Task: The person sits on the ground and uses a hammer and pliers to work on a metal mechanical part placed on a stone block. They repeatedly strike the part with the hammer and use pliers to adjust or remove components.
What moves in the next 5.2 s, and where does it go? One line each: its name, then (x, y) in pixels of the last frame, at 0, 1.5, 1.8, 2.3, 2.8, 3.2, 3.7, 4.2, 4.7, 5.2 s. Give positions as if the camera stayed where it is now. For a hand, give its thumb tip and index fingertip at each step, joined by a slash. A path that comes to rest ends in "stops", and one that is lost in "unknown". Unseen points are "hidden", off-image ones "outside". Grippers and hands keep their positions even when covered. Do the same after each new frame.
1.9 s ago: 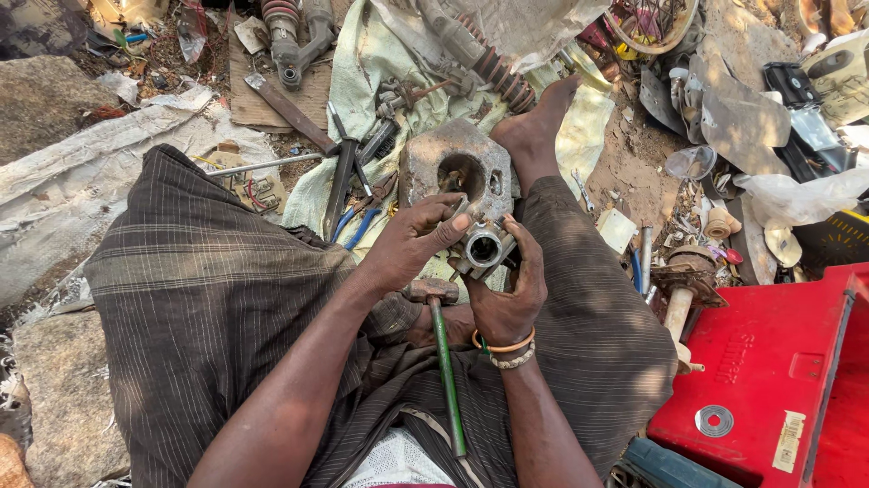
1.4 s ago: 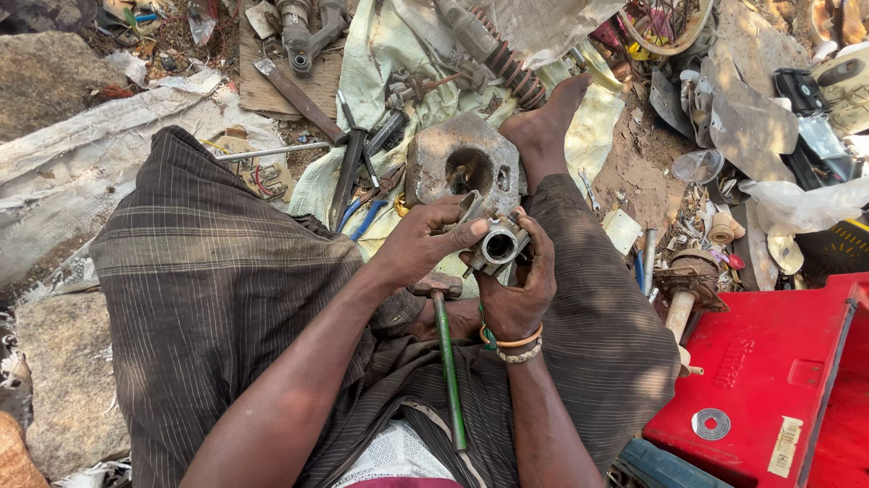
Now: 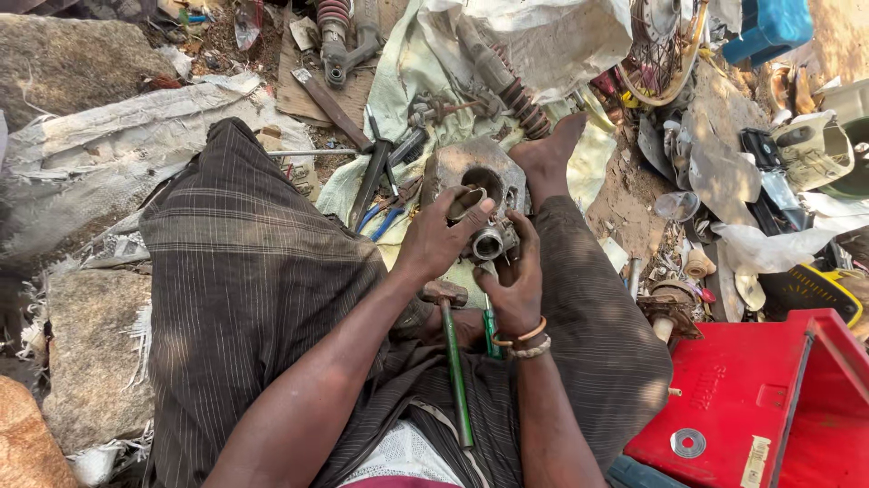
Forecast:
grey metal carburetor body: (483, 230) (499, 245) (481, 244) (486, 269) (497, 274) (476, 273) (512, 245) (510, 273) (459, 197) (327, 130)
left hand: (490, 205)/(467, 194) (461, 191)/(499, 199) (443, 182)/(495, 212) (470, 193)/(486, 236) (484, 203)/(464, 246) (452, 192)/(489, 238) (468, 200)/(497, 207) (481, 233)/(511, 227) (414, 171)/(450, 176) (253, 113)/(303, 78)
right hand: (474, 262)/(510, 209) (469, 280)/(564, 248) (482, 303)/(566, 252) (523, 259)/(511, 253) (535, 257)/(520, 254) (522, 269)/(522, 252) (458, 282)/(562, 230) (471, 293)/(549, 266) (531, 255)/(545, 246) (398, 257)/(409, 260)

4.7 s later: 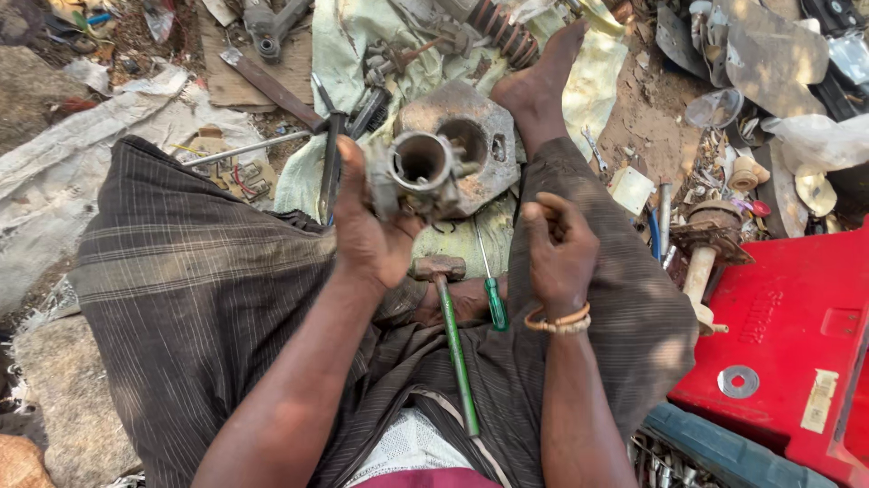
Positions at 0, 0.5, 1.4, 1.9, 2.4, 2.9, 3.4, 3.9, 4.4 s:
grey metal carburetor body: (414, 174) (224, 131) (249, 133) (307, 170) (312, 174) (336, 190) (366, 250) (355, 230) (306, 236)
blue-handled pliers: (345, 192) (345, 192) (444, 251) (352, 331) (355, 331) (367, 331) (397, 333) (407, 319) (399, 340)
left hand: (346, 156)/(404, 148) (103, 136)/(184, 72) (148, 112)/(237, 71) (220, 117)/(321, 90) (236, 120)/(337, 98) (249, 130)/(352, 116) (286, 188)/(371, 158) (232, 170)/(333, 135) (186, 194)/(281, 147)
right hand: (517, 220)/(534, 205) (379, 242)/(394, 242) (440, 283)/(449, 229) (368, 334)/(339, 311) (378, 335)/(343, 315) (392, 327)/(366, 331) (388, 331)/(385, 322) (402, 330)/(401, 331) (403, 351)/(393, 313)

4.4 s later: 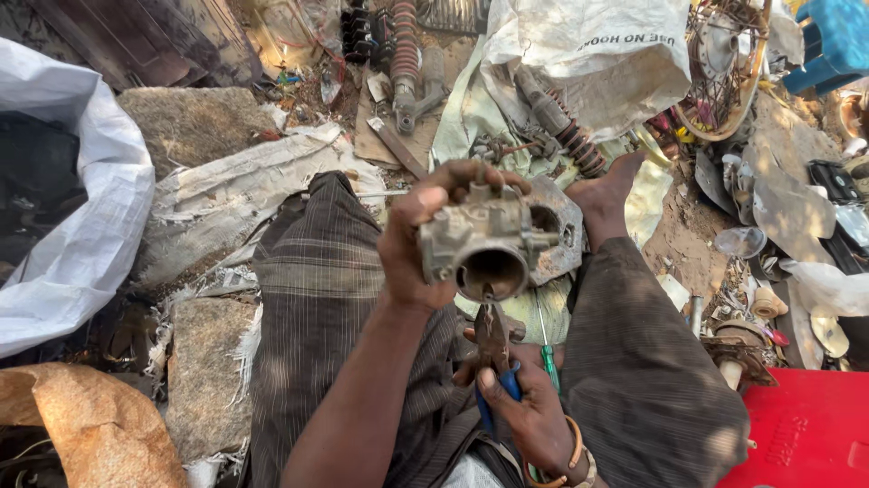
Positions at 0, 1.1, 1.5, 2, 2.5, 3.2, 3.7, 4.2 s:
grey metal carburetor body: (483, 245) (498, 224) (508, 234) (326, 136) (384, 165) (394, 176) (477, 259) (493, 287)
blue-handled pliers: (494, 355) (507, 321) (505, 323) (523, 393) (571, 323) (565, 292) (489, 331) (546, 305)
left hand: (420, 202)/(481, 186) (439, 173)/(489, 175) (454, 183)/(490, 184) (273, 105)/(310, 94) (331, 159)/(352, 148) (338, 158)/(373, 144) (453, 211)/(489, 194) (494, 222)/(496, 221)
right hand: (486, 370)/(473, 341) (487, 337)/(482, 324) (485, 338)/(474, 337) (503, 384)/(502, 382) (540, 321)/(533, 321) (560, 294)/(538, 265) (479, 333)/(468, 322) (517, 318)/(521, 302)

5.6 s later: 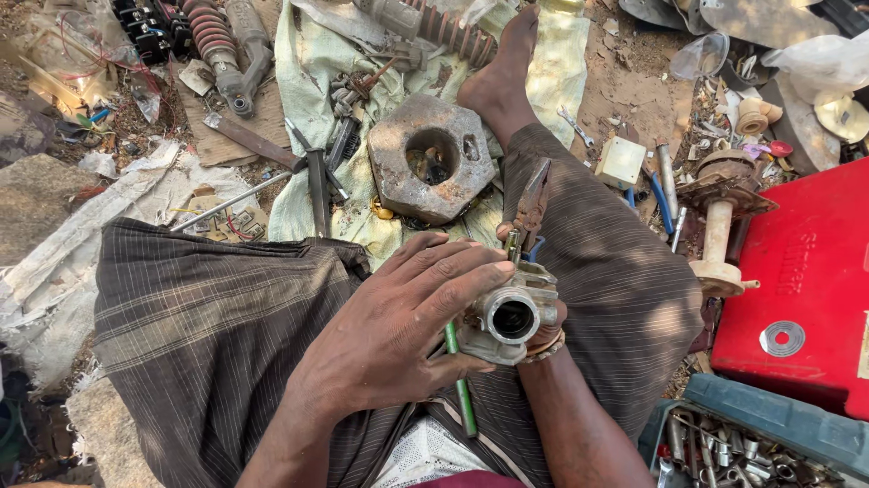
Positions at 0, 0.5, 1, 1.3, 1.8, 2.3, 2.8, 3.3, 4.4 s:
grey metal carburetor body: (508, 312) (485, 296) (344, 203) (407, 169) (416, 179) (405, 178) (345, 141) (399, 169) (398, 172)
blue-handled pliers: (527, 226) (523, 226) (426, 270) (411, 282) (517, 190) (483, 236) (418, 272) (533, 232) (403, 290)
left hand: (489, 377)/(508, 265) (471, 356)/(490, 246) (373, 242)/(326, 172) (419, 206)/(375, 152) (429, 214)/(391, 158) (423, 196)/(374, 154) (339, 148)/(344, 127) (415, 191)/(367, 141) (406, 196)/(363, 152)
right hand: (537, 296)/(492, 245) (509, 304)/(486, 246) (407, 294)/(411, 281) (408, 310)/(408, 282) (489, 208)/(496, 196) (465, 246)/(464, 242) (413, 295)/(415, 283) (478, 254)/(491, 236) (402, 313)/(408, 296)

